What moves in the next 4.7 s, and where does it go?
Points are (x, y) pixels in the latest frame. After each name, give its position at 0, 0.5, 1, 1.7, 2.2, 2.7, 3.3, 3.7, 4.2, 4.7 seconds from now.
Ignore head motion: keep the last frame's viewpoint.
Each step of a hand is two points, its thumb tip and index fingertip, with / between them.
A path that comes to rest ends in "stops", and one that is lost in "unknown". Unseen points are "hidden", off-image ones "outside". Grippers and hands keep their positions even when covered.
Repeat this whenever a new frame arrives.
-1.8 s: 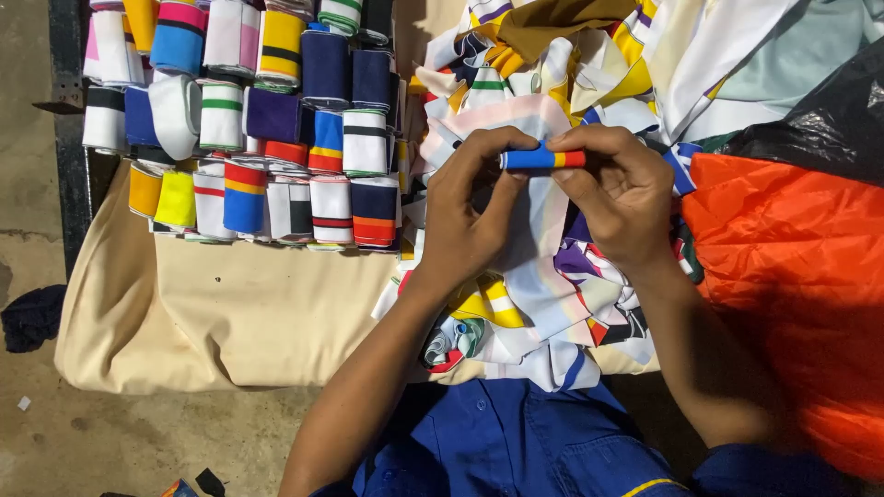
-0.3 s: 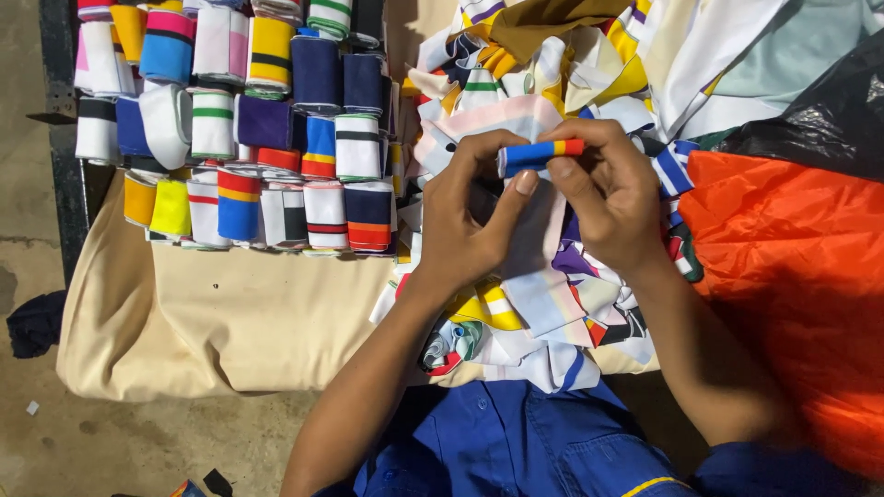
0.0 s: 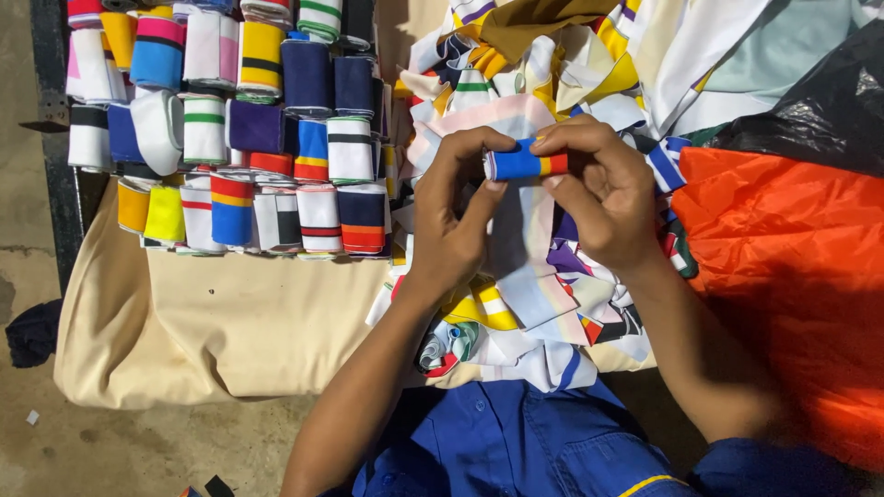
left hand: (498, 173)/(504, 140) (511, 167)/(493, 120) (512, 159)/(514, 138) (511, 161)/(517, 137) (516, 183)/(509, 128) (519, 171)/(506, 126) (505, 164)/(507, 147) (532, 182)/(512, 115) (496, 193)/(491, 125) (505, 166)/(489, 115)
right hand: (546, 166)/(540, 148) (545, 156)/(542, 118) (550, 150)/(528, 109) (542, 169)/(534, 145) (550, 166)/(542, 141) (545, 158)/(538, 140) (540, 162)/(530, 138) (546, 158)/(525, 136) (561, 177)/(549, 136) (536, 157)/(530, 135)

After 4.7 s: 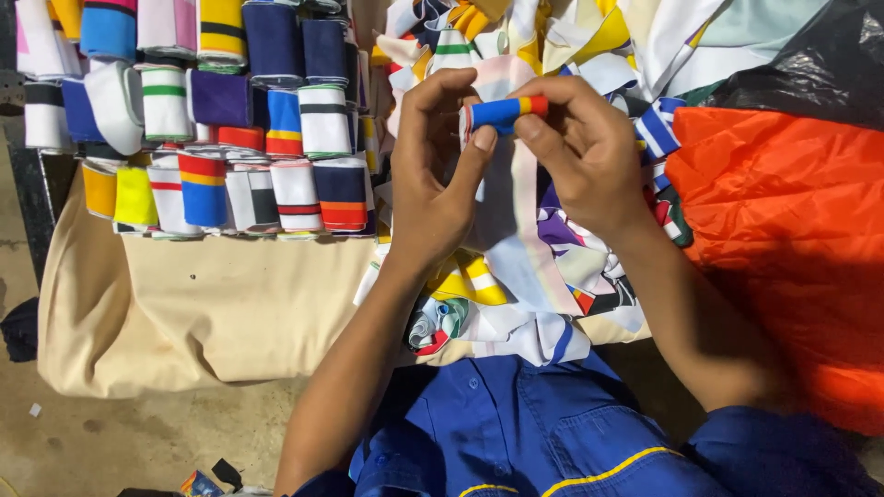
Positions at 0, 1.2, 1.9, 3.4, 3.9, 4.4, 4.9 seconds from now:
blue, yellow and red striped fabric roll: (506, 113) (492, 126) (505, 115) (509, 111) (504, 114) (507, 111) (505, 105)
left hand: (487, 131)/(468, 76) (494, 136)/(481, 72) (490, 132)/(486, 107) (499, 131)/(492, 95) (494, 129)/(481, 85) (490, 127)/(489, 104) (490, 122)/(478, 100)

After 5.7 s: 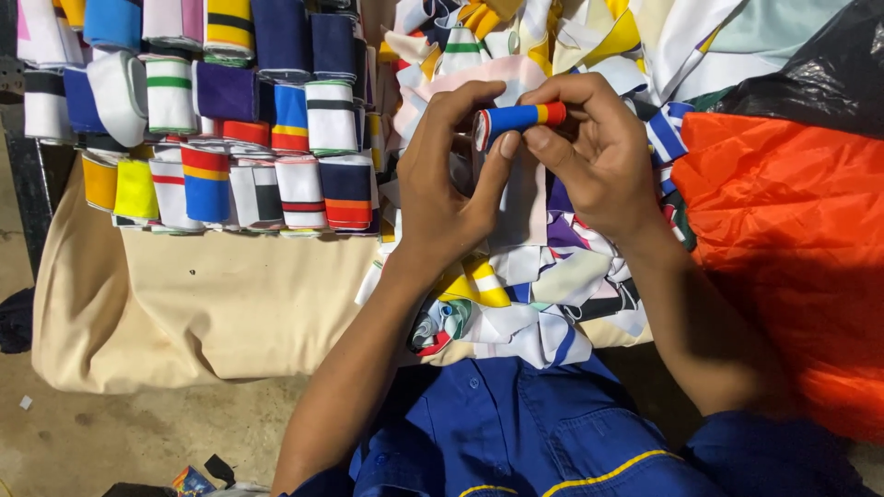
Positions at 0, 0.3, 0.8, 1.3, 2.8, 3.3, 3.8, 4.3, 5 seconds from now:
left hand: (507, 136)/(497, 92) (507, 136)/(500, 116) (500, 136)/(499, 110) (502, 141)/(498, 98) (497, 126)/(487, 81) (506, 125)/(498, 101) (502, 128)/(495, 107) (501, 127)/(479, 76) (506, 131)/(493, 99)

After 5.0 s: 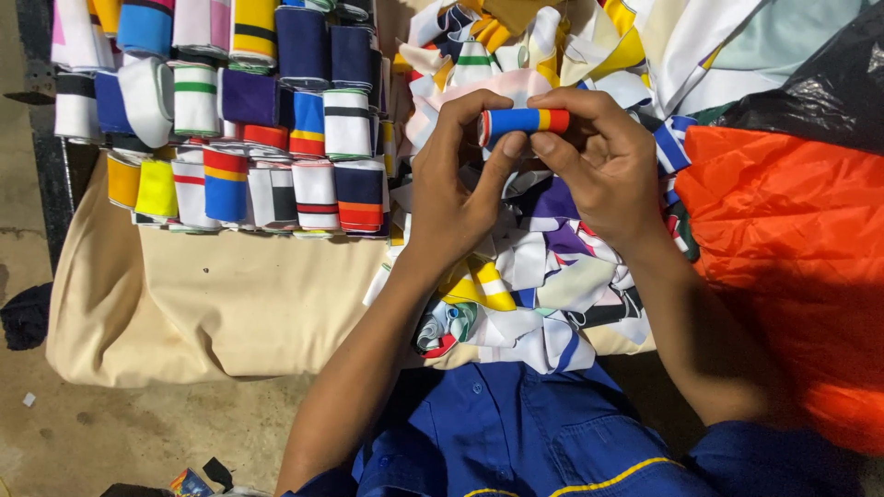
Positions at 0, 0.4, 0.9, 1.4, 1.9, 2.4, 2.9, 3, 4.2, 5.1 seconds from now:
blue, yellow and red striped fabric roll: (525, 121) (523, 128) (526, 121) (533, 121) (525, 138) (226, 211) (183, 192) (185, 188) (194, 191) (194, 191)
navy and pale blue fabric strip: hidden hidden hidden hidden hidden hidden hidden hidden (558, 144) (586, 148)
left hand: (515, 138)/(503, 108) (517, 140)/(502, 102) (518, 137)/(511, 118) (525, 139)/(517, 122) (509, 160)/(506, 138) (225, 246)/(194, 227) (167, 207)/(153, 217) (170, 205)/(154, 215) (544, 169)/(532, 113) (601, 188)/(601, 125)
right hand: (538, 136)/(537, 104) (544, 143)/(536, 106) (541, 128)/(547, 81) (546, 123)/(550, 87) (538, 144)/(541, 98) (509, 175)/(505, 123) (501, 182)/(495, 133) (500, 184)/(493, 135) (562, 126)/(552, 118) (635, 107)/(631, 90)

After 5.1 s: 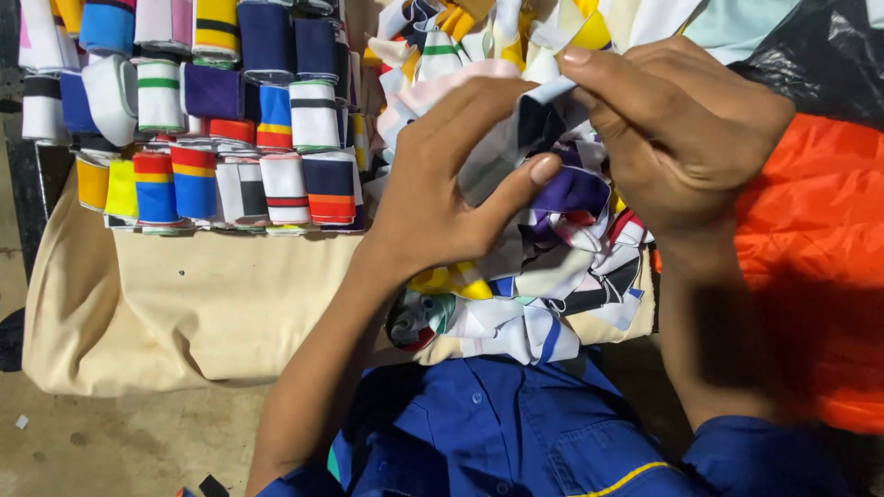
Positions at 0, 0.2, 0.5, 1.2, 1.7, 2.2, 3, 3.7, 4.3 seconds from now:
navy and pale blue fabric strip: (536, 121) (594, 84) (582, 79) (669, 98) (571, 110) (545, 137) (577, 140) (552, 180) (558, 156)
left hand: (551, 160)/(549, 98) (581, 141)/(582, 110) (574, 126)/(576, 131) (600, 187)/(618, 190) (541, 159)/(577, 157) (496, 150)/(517, 205) (512, 266)/(498, 273) (527, 120)/(533, 119) (446, 64)/(456, 65)
right hand: (581, 77)/(575, 60) (672, 20)/outside (657, 3)/outside outside outside/(618, 16) outside outside (544, 84)/(536, 56) (537, 136)/(558, 53)

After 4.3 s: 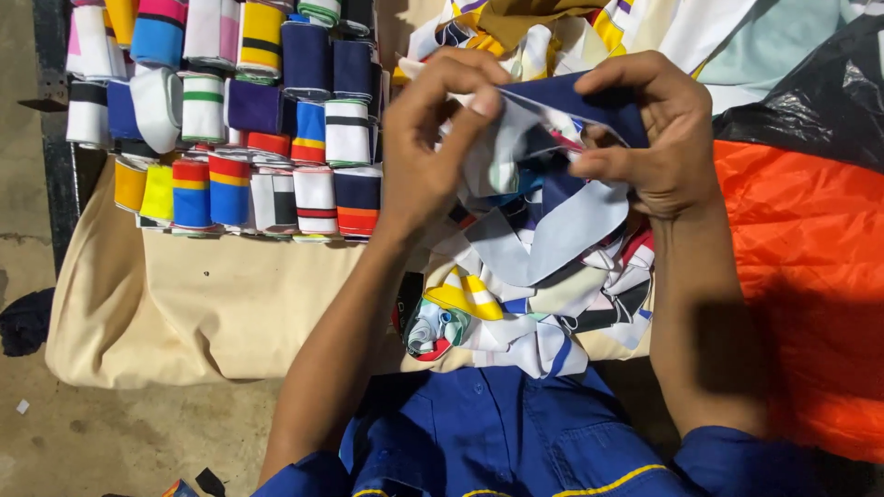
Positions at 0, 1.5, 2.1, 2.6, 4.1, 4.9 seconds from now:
navy and pale blue fabric strip: (587, 186) (630, 129) (619, 143) (581, 150) (574, 169) (571, 171)
left hand: (490, 98)/(498, 98) (513, 107)/(508, 98) (508, 93)/(488, 88) (540, 123)/(521, 78) (549, 120)/(529, 65) (520, 115)/(517, 63)
right hand: (567, 164)/(591, 88) (712, 190)/(696, 180) (755, 156)/(654, 250) (600, 84)/(599, 53) (557, 97)/(546, 81) (547, 97)/(551, 92)

